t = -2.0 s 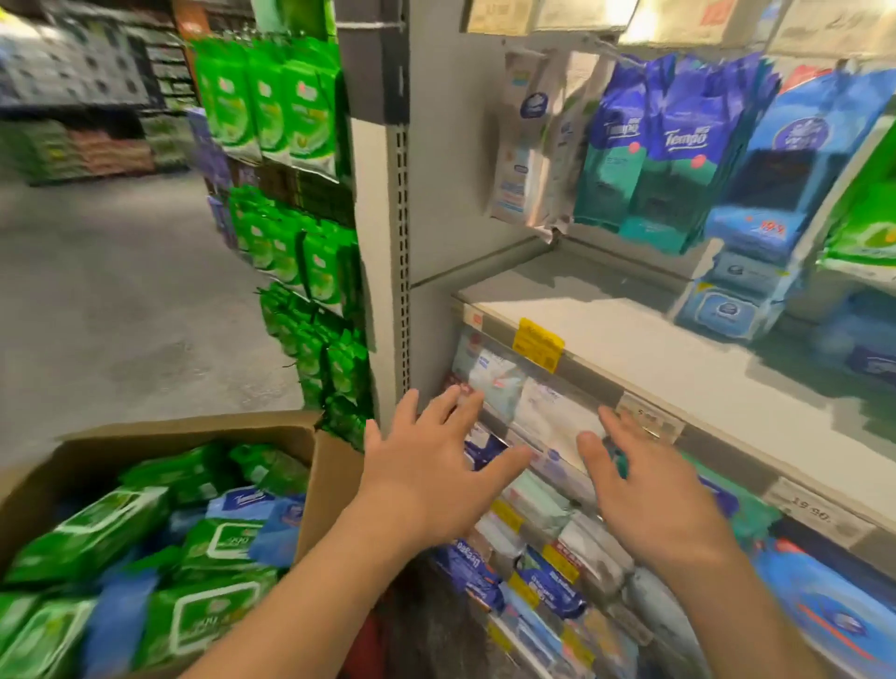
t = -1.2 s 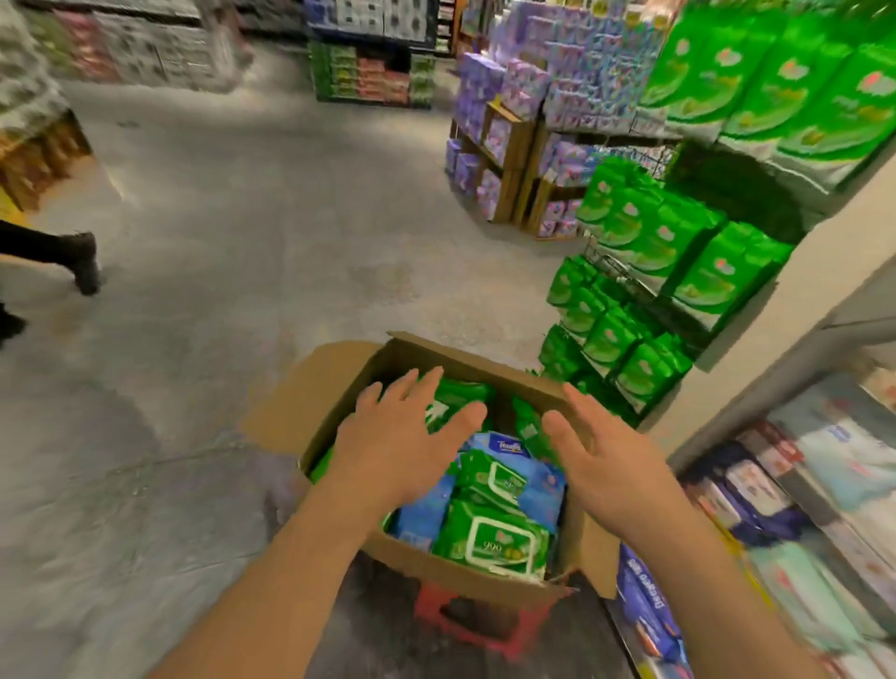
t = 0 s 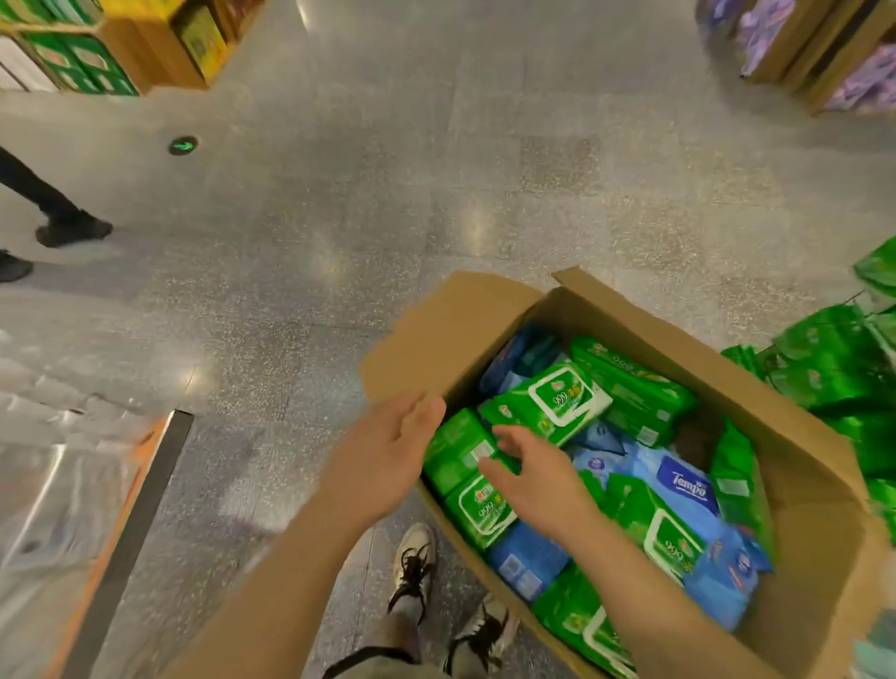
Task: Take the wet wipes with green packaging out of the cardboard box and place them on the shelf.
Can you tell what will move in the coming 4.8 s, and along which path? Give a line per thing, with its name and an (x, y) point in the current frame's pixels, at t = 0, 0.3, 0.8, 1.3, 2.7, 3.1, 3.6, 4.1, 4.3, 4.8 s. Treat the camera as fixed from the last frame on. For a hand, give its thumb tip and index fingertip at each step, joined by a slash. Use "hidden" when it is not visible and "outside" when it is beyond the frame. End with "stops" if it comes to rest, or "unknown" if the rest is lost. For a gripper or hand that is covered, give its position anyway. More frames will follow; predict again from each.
small green wet wipes pack: (455, 447) (448, 449) (440, 457) (451, 451) (393, 481) (442, 472) (522, 504) (557, 523) (573, 532) (515, 482)
small green wet wipes pack: (483, 507) (483, 507) (483, 507) (483, 507) (484, 510) (559, 517) (588, 511) (583, 547) (526, 512) (462, 478)
left hand: (435, 398)/(444, 418) (403, 408)/(408, 402) (395, 426)/(399, 425) (439, 401)/(482, 418) (384, 471)/(402, 446) (439, 451)/(453, 447) (538, 438)/(568, 463) (588, 529)/(595, 500) (513, 462)/(543, 468) (428, 428)/(472, 434)
right hand: (480, 462)/(495, 428) (428, 472)/(475, 424) (435, 467)/(457, 436) (443, 501)/(448, 428) (473, 539)/(498, 485) (553, 525)/(590, 479) (609, 462)/(623, 449) (657, 476)/(625, 468) (707, 505)/(696, 514) (618, 511)/(613, 472)

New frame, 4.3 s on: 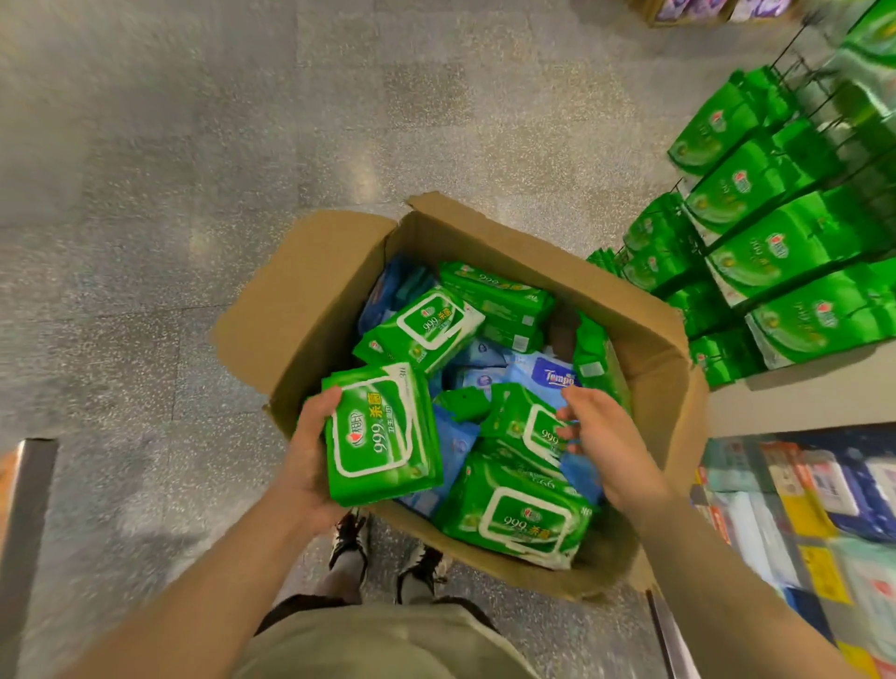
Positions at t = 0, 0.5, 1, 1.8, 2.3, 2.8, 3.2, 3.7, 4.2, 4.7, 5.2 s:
small green wet wipes pack: (427, 441) (371, 410) (325, 413) (403, 445) (543, 648) hidden hidden hidden hidden hidden hidden
small green wet wipes pack: (375, 434) (310, 420) (267, 426) (407, 410) (561, 602) hidden hidden hidden hidden hidden hidden
small green wet wipes pack: (463, 405) (463, 405) (451, 411) (435, 350) (680, 623) hidden hidden hidden hidden hidden hidden
left hand: (351, 388)/(395, 390) (264, 377)/(316, 373) (229, 386)/(278, 378) (385, 339)/(446, 359) (659, 552)/(647, 542) unknown
right hand: (563, 390)/(556, 400) (496, 416)/(488, 382) (462, 434)/(450, 392) (441, 437)/(430, 360) (703, 649)/(752, 607) unknown

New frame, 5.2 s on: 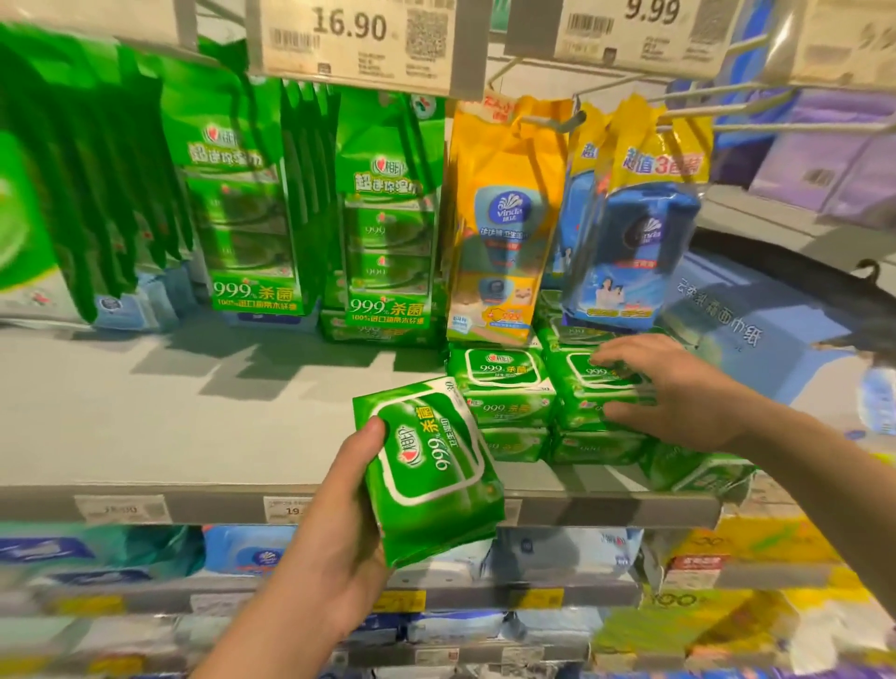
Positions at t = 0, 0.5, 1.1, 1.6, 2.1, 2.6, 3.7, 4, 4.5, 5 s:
small green wet wipes pack: hidden hidden (455, 551) (482, 521) (451, 505) (455, 502) (461, 487) (481, 461) (506, 434) (504, 449)
small green wet wipes pack: (427, 469) (456, 490) (545, 520) (658, 575) (631, 452) (632, 475) stops
left hand: (387, 425)/(429, 420) (481, 437)/(492, 447) (494, 464)/(508, 478) (511, 495)/(495, 477) (474, 483)/(457, 447) (467, 482)/(455, 448) (455, 447)/(456, 428) (469, 428)/(463, 402) (492, 480)/(463, 413) (485, 478)/(459, 413)
right hand: (605, 414)/(593, 363) (508, 534)/(462, 401) (571, 558)/(546, 438) (653, 554)/(611, 497) (637, 482)/(624, 412) (640, 510)/(628, 433) (577, 466)/(569, 423) (486, 502)/(498, 429) (525, 478)/(510, 385) (525, 497)/(515, 415)

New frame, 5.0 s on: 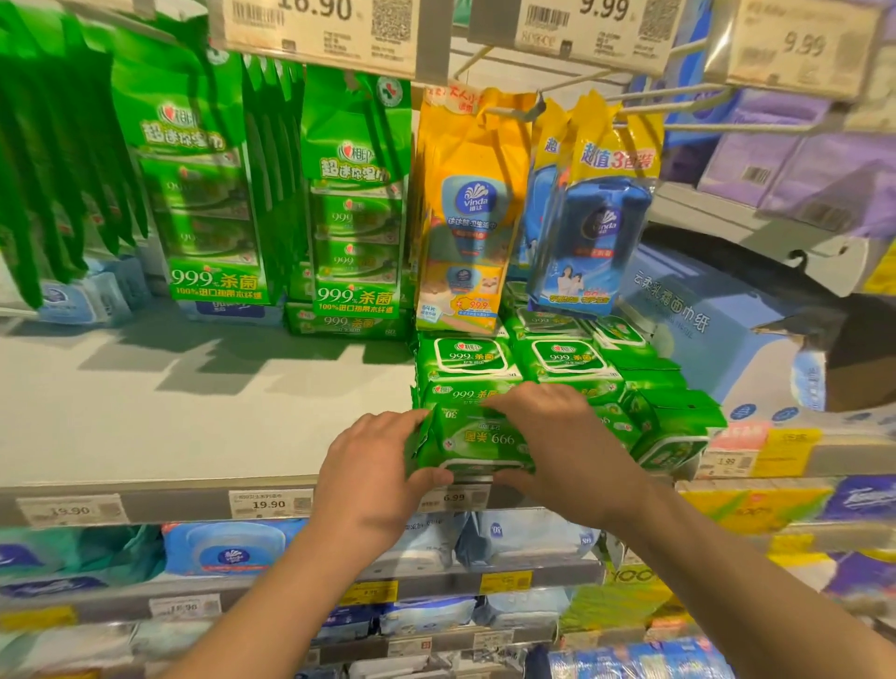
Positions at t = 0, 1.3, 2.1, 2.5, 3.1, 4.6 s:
left hand: (456, 463)/(429, 401) (422, 421)/(385, 392) unknown
right hand: (494, 480)/(484, 401) (458, 466)/(444, 415) unknown

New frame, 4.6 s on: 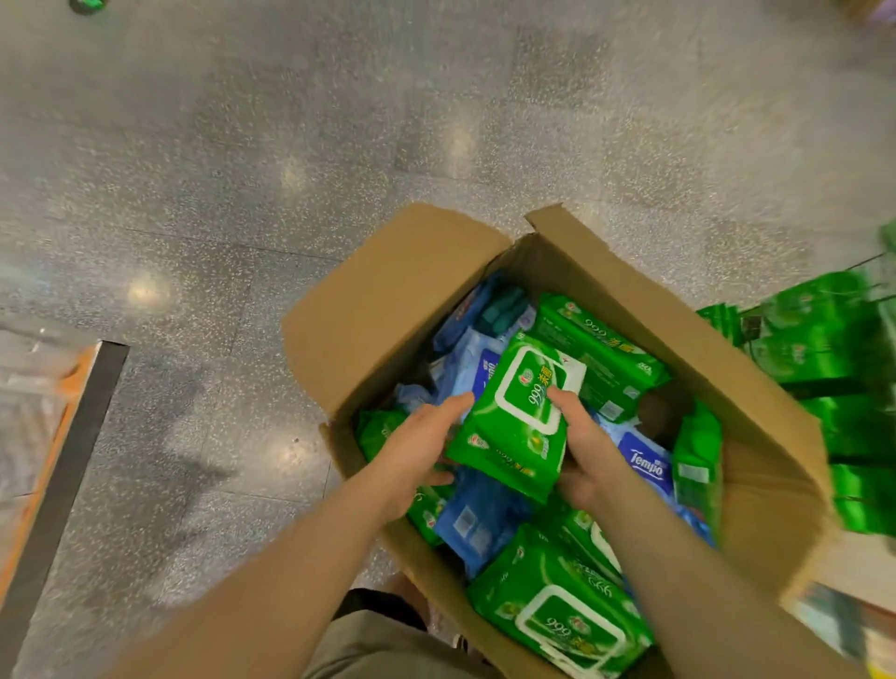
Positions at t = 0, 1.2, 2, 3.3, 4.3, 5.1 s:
large green wet wipes pack: (518, 414) (448, 442) (445, 458) (515, 606) hidden hidden
large green wet wipes pack: (602, 354) (548, 359) (557, 394) (598, 532) hidden hidden
left hand: (473, 397)/(471, 416) (457, 415)/(436, 403) (444, 402)/(450, 411) (560, 443)/(601, 477) unknown
right hand: (540, 392)/(514, 402) (551, 375)/(599, 376) (569, 386)/(553, 398) (703, 453)/(737, 405) unknown

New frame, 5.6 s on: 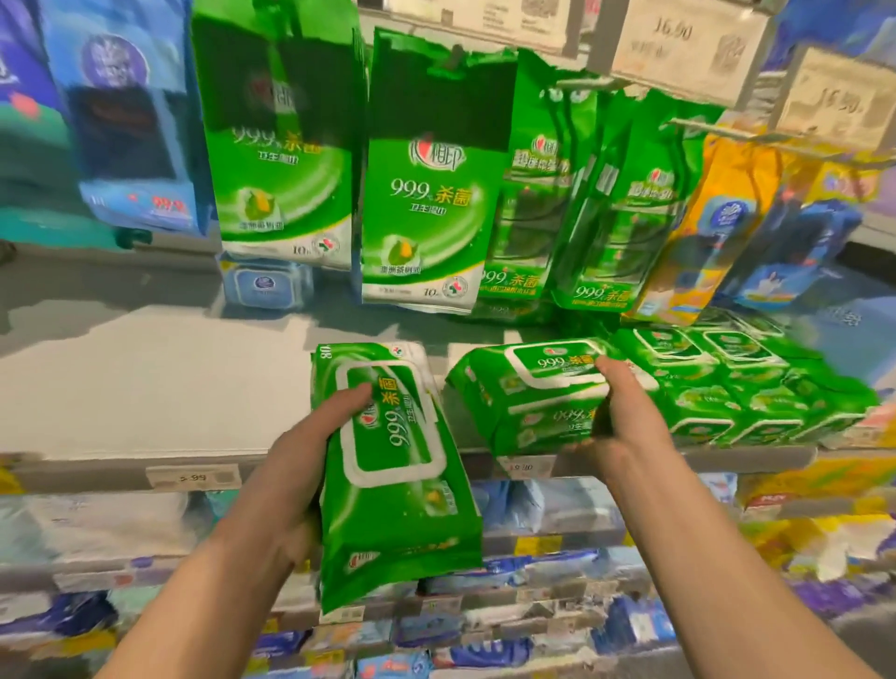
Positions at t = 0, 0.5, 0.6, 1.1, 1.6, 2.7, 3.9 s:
large green wet wipes pack: (392, 469) (438, 443) (441, 445) (440, 440) (444, 439) (454, 448) (446, 454)
large green wet wipes pack: (543, 393) (535, 374) (534, 381) (534, 374) (524, 356) (513, 347) (500, 345)
left hand: (377, 391)/(400, 404) (419, 367)/(448, 388) (422, 367)/(452, 388) (430, 368)/(444, 382) (430, 370)/(448, 386) (443, 379)/(457, 393) (433, 383)/(449, 397)
right hand: (582, 353)/(571, 368) (562, 358)/(556, 360) (567, 376)/(564, 375) (525, 394)/(545, 357) (515, 361)/(545, 356) (542, 353)/(562, 344) (492, 369)/(500, 327)

